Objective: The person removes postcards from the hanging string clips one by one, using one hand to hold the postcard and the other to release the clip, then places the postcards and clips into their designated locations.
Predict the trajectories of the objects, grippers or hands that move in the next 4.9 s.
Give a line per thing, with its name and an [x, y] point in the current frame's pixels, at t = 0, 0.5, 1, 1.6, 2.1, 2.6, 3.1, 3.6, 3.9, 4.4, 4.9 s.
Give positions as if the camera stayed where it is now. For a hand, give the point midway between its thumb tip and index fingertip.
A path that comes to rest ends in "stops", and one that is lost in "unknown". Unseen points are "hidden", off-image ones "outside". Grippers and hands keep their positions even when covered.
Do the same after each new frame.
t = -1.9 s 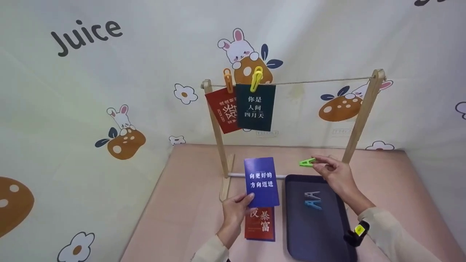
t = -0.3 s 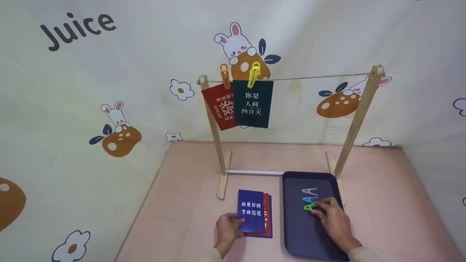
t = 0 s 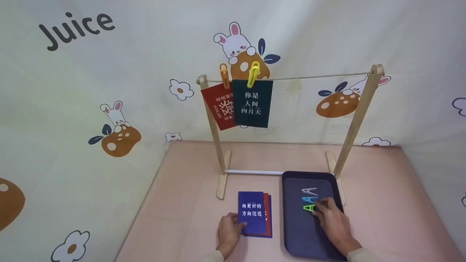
left hand: [239, 221] [238, 222] [238, 223] [238, 224] [232, 212] [231, 192] [235, 177] [236, 156] [240, 142] [236, 126] [234, 118]
right hand: [311, 210] [313, 209] [311, 210] [308, 211] [303, 206] [296, 188] [278, 167] [262, 140] [253, 118] [249, 84] [248, 65]

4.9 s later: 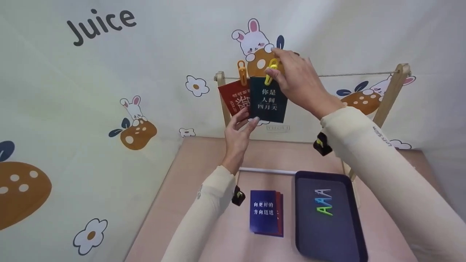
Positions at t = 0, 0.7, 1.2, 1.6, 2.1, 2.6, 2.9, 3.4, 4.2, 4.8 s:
dark green postcard: [268, 100] [270, 106] [270, 108] [271, 111] [271, 116] [268, 125] [266, 133] [266, 152] [259, 175] [256, 193]
yellow clip: [271, 73] [271, 76] [271, 78] [271, 73] [280, 69] [293, 75] [293, 90] [299, 112] [303, 151] [307, 187]
left hand: [249, 115] [251, 119] [251, 121] [252, 125] [253, 132] [251, 140] [249, 148] [247, 166] [243, 188] [242, 203]
right hand: [266, 62] [263, 68] [264, 70] [266, 65] [276, 59] [293, 72] [296, 89] [302, 112] [305, 153] [309, 190]

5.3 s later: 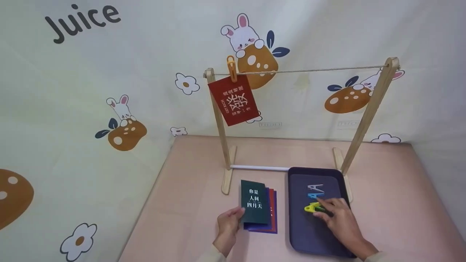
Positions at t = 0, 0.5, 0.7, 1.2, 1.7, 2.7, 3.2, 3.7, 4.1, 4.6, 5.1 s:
left hand: [240, 210] [239, 214] [238, 215] [239, 215] [238, 215] [239, 204] [229, 179] [224, 146] [221, 129] [222, 122] [222, 121]
right hand: [312, 208] [319, 217] [321, 217] [322, 216] [323, 215] [301, 206] [279, 182] [248, 141] [232, 108] [225, 66] [227, 61]

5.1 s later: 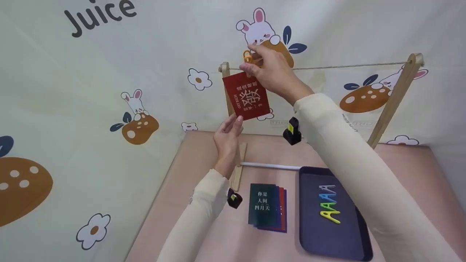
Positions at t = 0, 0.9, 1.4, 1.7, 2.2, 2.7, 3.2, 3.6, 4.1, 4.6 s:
red "GET RICH" postcard: [247, 96] [249, 102] [252, 105] [255, 111] [259, 118] [259, 133] [260, 151] [265, 174] [261, 192] [258, 204]
orange clip: [248, 60] [250, 65] [258, 62] [262, 66] [274, 83] [289, 103] [303, 135] [311, 158] [315, 195] [327, 218]
left hand: [235, 117] [236, 122] [239, 126] [242, 133] [244, 140] [244, 155] [245, 172] [249, 192] [244, 207] [243, 217]
right hand: [243, 57] [246, 65] [254, 59] [258, 65] [270, 81] [286, 101] [300, 131] [315, 159] [314, 195] [327, 219]

